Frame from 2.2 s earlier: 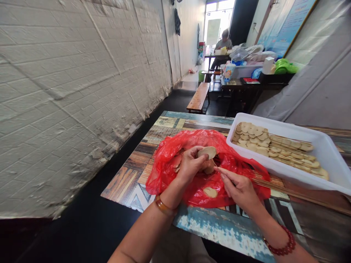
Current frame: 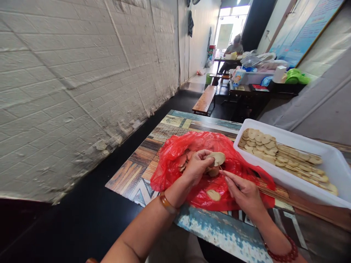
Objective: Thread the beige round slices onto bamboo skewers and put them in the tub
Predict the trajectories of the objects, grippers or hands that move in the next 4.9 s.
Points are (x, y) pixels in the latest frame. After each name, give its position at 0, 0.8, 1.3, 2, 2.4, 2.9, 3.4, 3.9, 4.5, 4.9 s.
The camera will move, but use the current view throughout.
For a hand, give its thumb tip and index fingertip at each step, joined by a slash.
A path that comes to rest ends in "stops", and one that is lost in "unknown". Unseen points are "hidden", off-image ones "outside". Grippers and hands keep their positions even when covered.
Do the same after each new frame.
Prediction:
left hand: (218, 159)/(215, 157) (219, 159)/(216, 159) (221, 160)/(218, 158) (217, 157)/(221, 158) (221, 160)/(222, 159) (222, 162)/(223, 166) (215, 154)/(222, 157) (222, 162)/(226, 162) (217, 158)/(219, 159) (218, 160)/(222, 163)

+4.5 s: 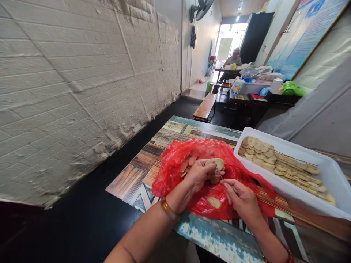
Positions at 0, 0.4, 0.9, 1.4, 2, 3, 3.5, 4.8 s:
bamboo skewer: (223, 180) (223, 181) (225, 181) (228, 181) (241, 179) (241, 179) (239, 179) (225, 186)
beige round slice: (216, 164) (217, 167) (220, 171) (227, 170) (234, 169) (234, 170) (233, 170) (219, 178)
beige round slice: hidden hidden hidden hidden hidden hidden (210, 167) (209, 158)
left hand: (219, 164)/(221, 166) (220, 167)/(224, 169) (224, 170)/(226, 174) unknown
right hand: (224, 184)/(220, 183) (224, 184)/(221, 185) (224, 183)/(223, 189) (228, 181)/(226, 184) (242, 180)/(237, 181) (241, 180)/(236, 181) (239, 180)/(235, 182) (226, 188)/(222, 190)

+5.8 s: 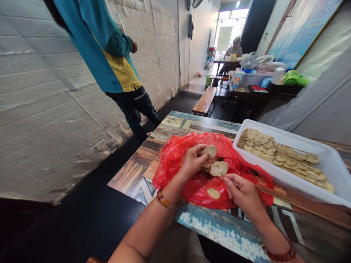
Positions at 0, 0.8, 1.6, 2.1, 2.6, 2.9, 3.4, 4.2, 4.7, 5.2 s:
beige round slice: (210, 152) (211, 154) (212, 155) stops
left hand: (210, 155)/(211, 149) (211, 156)/(213, 154) (211, 155)/(213, 159) (212, 156)/(212, 160) (213, 156)/(214, 158) (213, 155)/(213, 158) (213, 156)/(213, 160) (213, 154)/(217, 155) (216, 159)/(217, 158) (217, 159)/(220, 157)

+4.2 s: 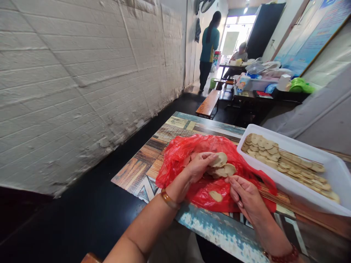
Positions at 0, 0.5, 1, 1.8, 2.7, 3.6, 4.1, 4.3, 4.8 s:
bamboo skewer: (229, 178) (228, 178) (227, 177) (223, 177) (228, 177) (240, 174) (239, 174) (239, 174) (231, 180)
beige round slice: (225, 171) (222, 171) (222, 170) (215, 163) (225, 171) (234, 168) (234, 168) (234, 168) (226, 174)
beige round slice: (219, 159) (220, 159) (219, 159) (211, 153) (221, 160) (231, 158) (230, 158) (230, 158) (221, 164)
beige round slice: hidden hidden hidden hidden hidden hidden (210, 154) (210, 155) (205, 147)
left hand: (218, 156)/(222, 158) (221, 161)/(221, 160) (221, 162)/(224, 159) (213, 152)/(216, 153) (220, 157)/(223, 162) (205, 160)/(206, 162) (208, 152)/(204, 152) (209, 154)/(206, 154) (206, 148)/(204, 146)
right hand: (230, 178)/(228, 185) (230, 178)/(225, 182) (228, 178)/(224, 182) (225, 182)/(223, 187) (229, 178)/(227, 183) (241, 175)/(236, 178) (240, 176)/(237, 179) (241, 176)/(237, 179) (233, 181)/(231, 187)

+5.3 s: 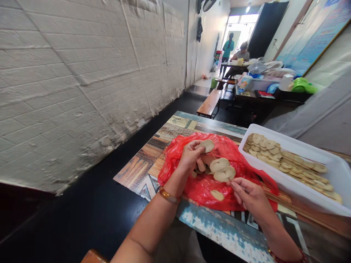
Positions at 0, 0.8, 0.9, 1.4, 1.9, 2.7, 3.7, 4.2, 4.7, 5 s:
bamboo skewer: (231, 181) (229, 181) (230, 181) (230, 181) (229, 180) (228, 180) (227, 179) (226, 179) (227, 178) (224, 177)
beige round slice: (225, 175) (224, 175) (224, 175) (224, 174) (223, 174) (223, 174) (222, 173) (221, 173) (222, 173) (218, 170)
beige round slice: (207, 146) (209, 148) (210, 149) (209, 148) (209, 149) (210, 151) (211, 151) (212, 151) (212, 150) (209, 149)
left hand: (207, 148)/(205, 144) (208, 151)/(209, 147) (209, 151)/(210, 147) (209, 149)/(209, 147) (210, 150)/(209, 149) (210, 150)/(209, 150) (210, 150)/(210, 150) (210, 151)/(210, 151) (211, 148)/(215, 150) (211, 149)/(213, 149)

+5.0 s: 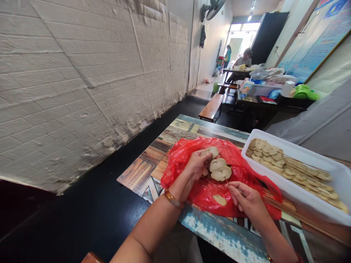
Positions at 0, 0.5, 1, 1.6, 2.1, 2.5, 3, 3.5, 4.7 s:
bamboo skewer: (227, 181) (227, 182) (228, 180) (227, 180) (226, 180) (227, 181) (227, 180) (227, 181) (248, 175)
beige round slice: (222, 174) (220, 174) (221, 172) (220, 172) (218, 169) (218, 170) (220, 171) (221, 173) (242, 170)
beige round slice: (218, 164) (217, 164) (219, 163) (217, 163) (214, 161) (216, 161) (219, 162) (219, 164) (238, 161)
beige round slice: (212, 153) (212, 153) (214, 153) (213, 154) (210, 151) (212, 153) (214, 154) (215, 155) (233, 152)
left hand: (215, 153)/(217, 153) (215, 152)/(216, 155) (216, 152)/(217, 156) (216, 154)/(216, 154) (213, 152)/(213, 154) (216, 154)/(215, 156) (219, 156)/(218, 158) (220, 157)/(218, 158) (211, 162)/(213, 161)
right hand: (229, 187)/(226, 188) (230, 188)/(226, 190) (231, 186)/(228, 188) (230, 187)/(226, 188) (231, 187)/(228, 191) (230, 186)/(228, 193) (228, 182)/(225, 187) (230, 184)/(226, 188) (252, 181)/(246, 186)

